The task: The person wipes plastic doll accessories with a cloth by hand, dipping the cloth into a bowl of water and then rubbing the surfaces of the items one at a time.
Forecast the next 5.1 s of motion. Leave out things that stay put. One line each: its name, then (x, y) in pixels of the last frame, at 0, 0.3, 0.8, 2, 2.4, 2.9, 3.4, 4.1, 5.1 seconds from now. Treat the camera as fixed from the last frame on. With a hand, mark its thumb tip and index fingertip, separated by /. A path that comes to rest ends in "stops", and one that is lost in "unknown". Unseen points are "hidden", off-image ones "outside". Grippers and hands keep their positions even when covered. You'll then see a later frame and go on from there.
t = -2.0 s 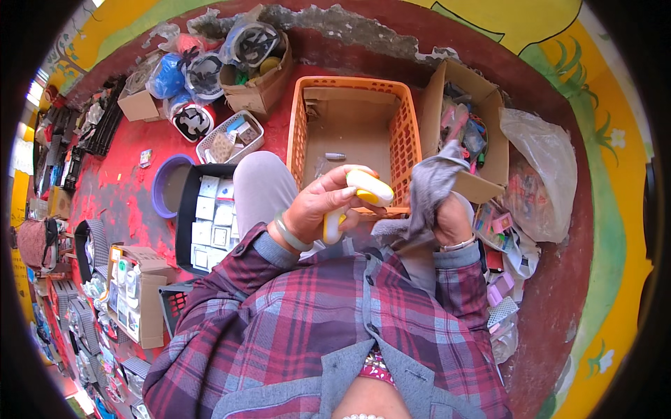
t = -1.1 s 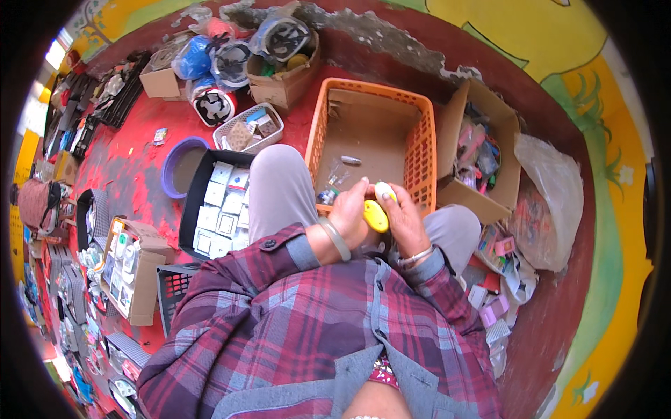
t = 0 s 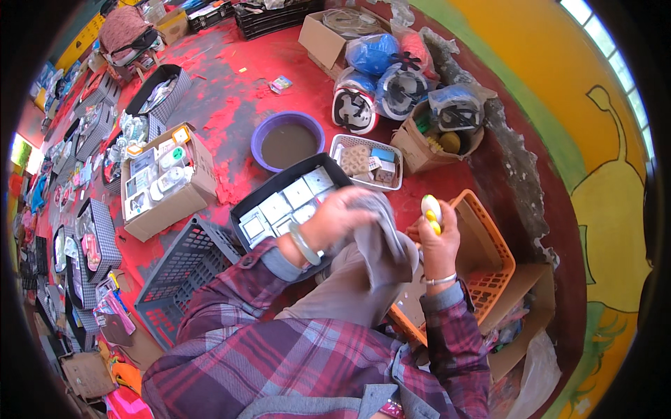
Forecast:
yellow and white plastic toy pieces: (431, 213) (388, 230) (388, 232) (376, 225) (388, 234) (394, 234) (388, 232) stops
gray cloth: (382, 236) (291, 124) (293, 146) (295, 153) (281, 139) (284, 124) (283, 127) (287, 126) (295, 118)
left hand: (375, 215)/(380, 198) (295, 121)/(292, 108) (287, 148)/(276, 134) (290, 145)/(293, 145) (271, 133)/(276, 129) (270, 121)/(278, 114) (277, 119)/(273, 119) (273, 111)/(276, 115) (274, 127)/(284, 113)
right hand: (420, 218)/(431, 203) (384, 238)/(391, 219) (376, 241)/(386, 219) (365, 234)/(373, 211) (379, 243)/(385, 220) (385, 243)/(392, 225) (379, 240)/(386, 220) stops

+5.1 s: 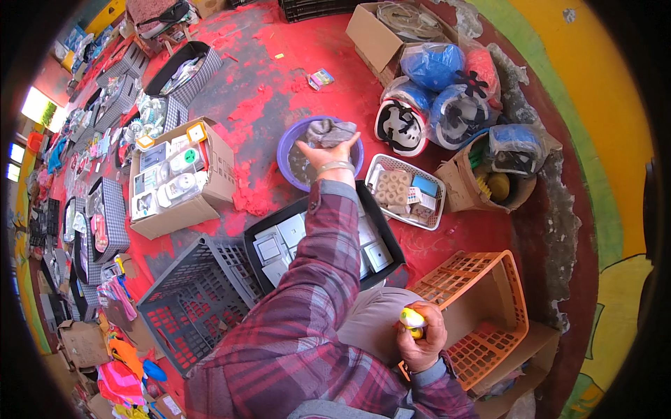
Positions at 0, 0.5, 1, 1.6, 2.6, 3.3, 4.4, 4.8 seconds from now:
yellow and white plastic toy pieces: (413, 321) (412, 322) (412, 322) (412, 322) (410, 323) (410, 323) (474, 349) outside
gray cloth: (329, 132) (330, 132) (330, 127) (316, 128) (320, 119) (322, 118) (423, 214) (521, 418)
left hand: (303, 140)/(316, 123) (310, 128)/(316, 120) (317, 116)/(317, 111) (308, 117)/(309, 113) (309, 98)/(315, 109) (318, 101)/(319, 108) (418, 181)/(438, 191) (562, 405)/(554, 404)
right hand: (401, 325)/(414, 309) (402, 326)/(415, 311) (402, 326)/(415, 310) (402, 328)/(412, 310) (401, 323)/(414, 310) (403, 324)/(414, 311) (485, 352)/(477, 335) outside

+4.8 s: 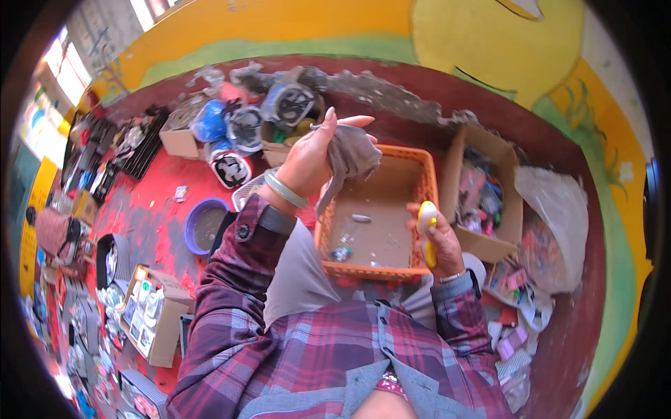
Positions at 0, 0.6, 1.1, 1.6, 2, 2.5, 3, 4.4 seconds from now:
yellow and white plastic toy pieces: (428, 225) (452, 238) (381, 232) (370, 241) (382, 244) (383, 268) (400, 260) (404, 261)
gray cloth: (349, 157) (421, 265) (409, 231) (426, 253) (428, 234) (402, 251) (414, 252) (417, 265)
left hand: (327, 110)/(368, 120) (395, 187)/(404, 184) (367, 216)/(396, 218) (362, 231)/(381, 235) (375, 237)/(388, 237) (386, 247)/(400, 245) (404, 263)/(415, 258) (402, 259)/(411, 255)
right hand: (429, 225)/(419, 208) (451, 236)/(447, 226) (390, 238)/(399, 210) (448, 242)/(445, 241) (464, 224)/(460, 214) (393, 272)/(399, 252) (410, 255)/(413, 243) (425, 234)/(414, 232)

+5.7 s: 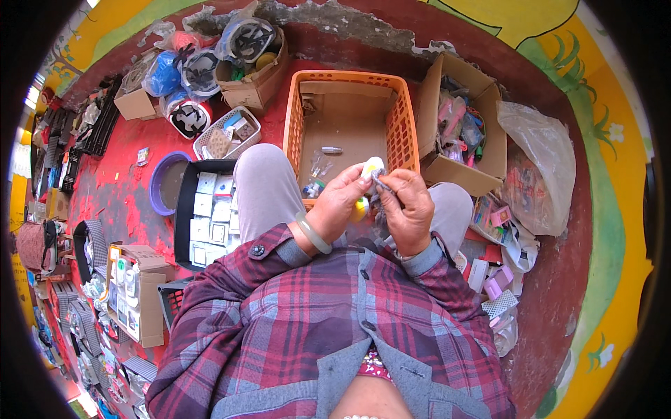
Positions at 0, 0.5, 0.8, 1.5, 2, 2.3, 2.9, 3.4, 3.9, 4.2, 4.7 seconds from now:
yellow and white plastic toy pieces: (369, 176) (373, 176) (374, 178) (371, 184) (367, 183) (366, 183) (365, 186) (356, 173) (355, 172) (362, 178) (354, 170)
gray cloth: (381, 197) (382, 195) (383, 194) (378, 187) (372, 188) (371, 186) (384, 181) (414, 164) (417, 178) (395, 165) (394, 187)
left hand: (368, 175)/(381, 167) (368, 171)/(382, 169) (367, 173)/(386, 171) (366, 173)/(386, 175) (363, 172)/(382, 177) (363, 167)/(381, 171) (359, 169)/(377, 176) (343, 160)/(381, 165) (351, 173)/(365, 163) (365, 184)/(372, 172) (351, 166)/(363, 162)
right hand: (383, 186)/(385, 176) (384, 189)/(386, 179) (388, 186)/(388, 178) (387, 189)/(388, 179) (385, 191)/(383, 180) (380, 197)/(375, 184) (385, 188)/(387, 176) (432, 164)/(431, 153) (449, 160)/(435, 155) (430, 185)/(416, 171) (414, 176)/(405, 163)

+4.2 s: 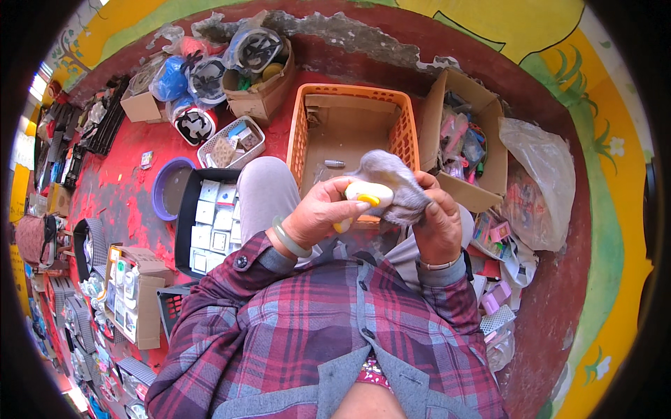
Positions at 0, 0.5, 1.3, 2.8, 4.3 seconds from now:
yellow and white plastic toy pieces: (365, 197) (357, 189) (375, 227) (374, 229) (380, 216)
gray cloth: (397, 185) (395, 206) (383, 210) (389, 219) (405, 217)
left hand: (367, 203)/(374, 191) (354, 185)/(366, 181) (391, 247)/(394, 227) (393, 245)/(400, 225) (394, 237)/(397, 208)
right hand: (430, 206)/(417, 191) (415, 196)/(406, 183) (389, 218)/(381, 203) (392, 217)/(382, 204) (399, 206)/(400, 197)

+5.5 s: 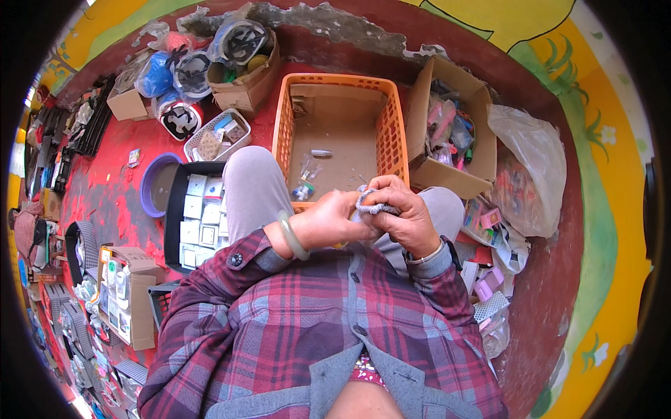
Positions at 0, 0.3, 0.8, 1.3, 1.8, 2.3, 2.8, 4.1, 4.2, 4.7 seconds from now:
yellow and white plastic toy pieces: (358, 216) (364, 215) (359, 198) (347, 200) (360, 189) (351, 195) (356, 202) (361, 205) (358, 199) (353, 194)
gray cloth: (375, 206) (386, 200) (388, 194) (360, 191) (388, 200) (376, 217) (379, 206) (382, 210) (374, 210) (398, 188)
left hand: (372, 234)/(375, 219) (374, 231)/(378, 216) (353, 175)/(372, 194) (346, 173)/(366, 186) (355, 171)/(370, 183) (345, 171)/(365, 185) (351, 181)/(372, 186) (357, 185)/(377, 177) (354, 178)/(374, 173) (345, 172)/(375, 175)
right hand: (369, 215)/(367, 203) (379, 190)/(379, 185) (397, 186)/(392, 166) (369, 210)/(359, 193) (392, 184)/(394, 174) (372, 208)/(370, 201) (378, 190)/(379, 182) (381, 194)/(385, 188) (377, 197)/(380, 191) (419, 174)/(420, 166)

